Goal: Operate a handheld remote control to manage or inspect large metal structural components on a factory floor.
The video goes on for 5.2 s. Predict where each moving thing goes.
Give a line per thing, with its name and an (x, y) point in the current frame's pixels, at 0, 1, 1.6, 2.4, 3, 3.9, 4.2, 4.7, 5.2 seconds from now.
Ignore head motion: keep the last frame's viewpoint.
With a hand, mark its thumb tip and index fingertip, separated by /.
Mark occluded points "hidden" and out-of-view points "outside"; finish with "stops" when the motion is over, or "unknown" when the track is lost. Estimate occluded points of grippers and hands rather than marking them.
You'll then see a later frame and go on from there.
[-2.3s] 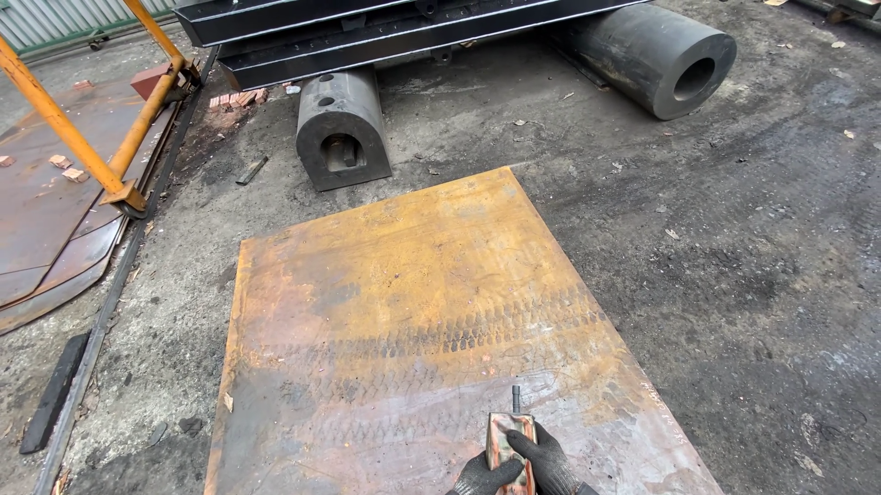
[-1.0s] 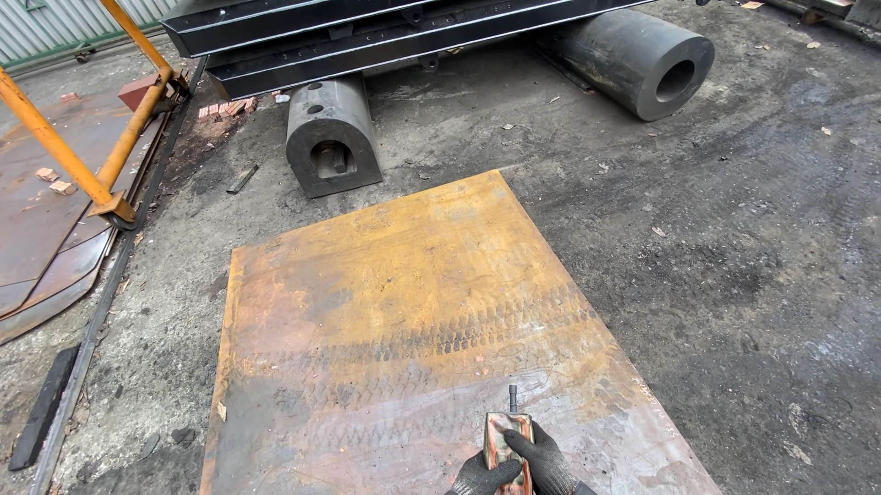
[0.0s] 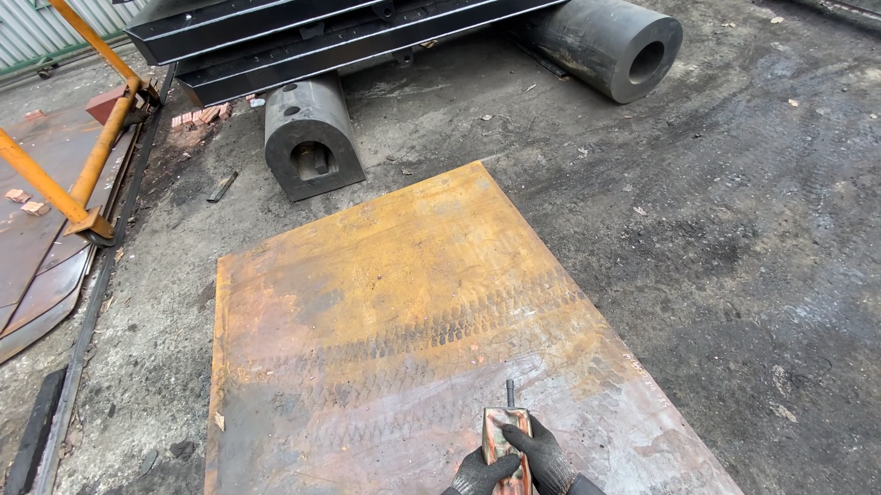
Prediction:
orange remote control with antenna: (508, 455) outside outside outside outside stops
left hand: (514, 459)/(506, 451) outside outside outside outside stops
right hand: (508, 431)/(504, 418) outside outside/(585, 485) outside outside/(659, 489) stops

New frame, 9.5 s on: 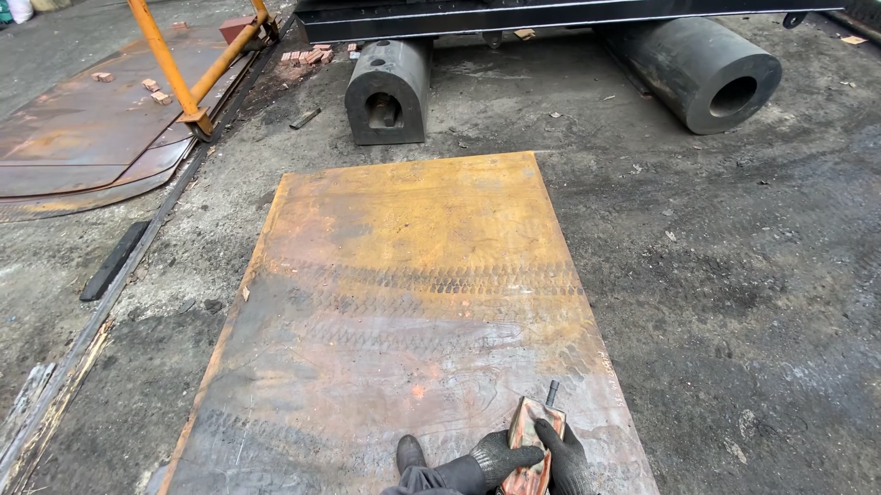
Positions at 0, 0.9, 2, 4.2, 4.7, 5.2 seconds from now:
orange remote control with antenna: (531, 451) (528, 449) (529, 452) (530, 445) (514, 494) outside

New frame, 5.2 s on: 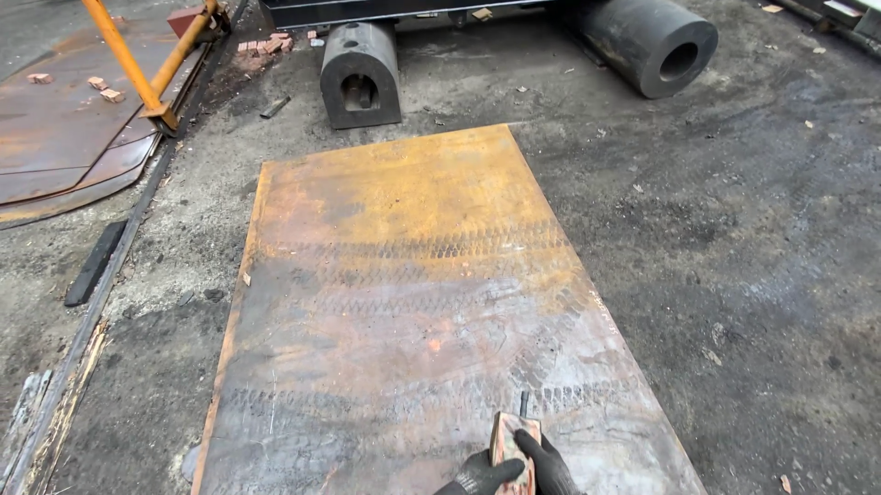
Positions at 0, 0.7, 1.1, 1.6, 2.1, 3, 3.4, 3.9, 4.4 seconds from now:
orange remote control with antenna: (515, 459) (508, 465) (509, 473) (510, 474) (509, 476) (505, 484) stops
left hand: (512, 467)/(508, 464) (509, 468)/(505, 467) (512, 474)/(509, 474) (512, 475)/(508, 473) (511, 477)/(506, 476) (507, 486)/(502, 485) stops
right hand: (523, 434)/(518, 428) (517, 437)/(515, 433) (520, 444)/(515, 438) (522, 446)/(516, 438) (522, 448)/(517, 438) (518, 455)/(515, 447) stops

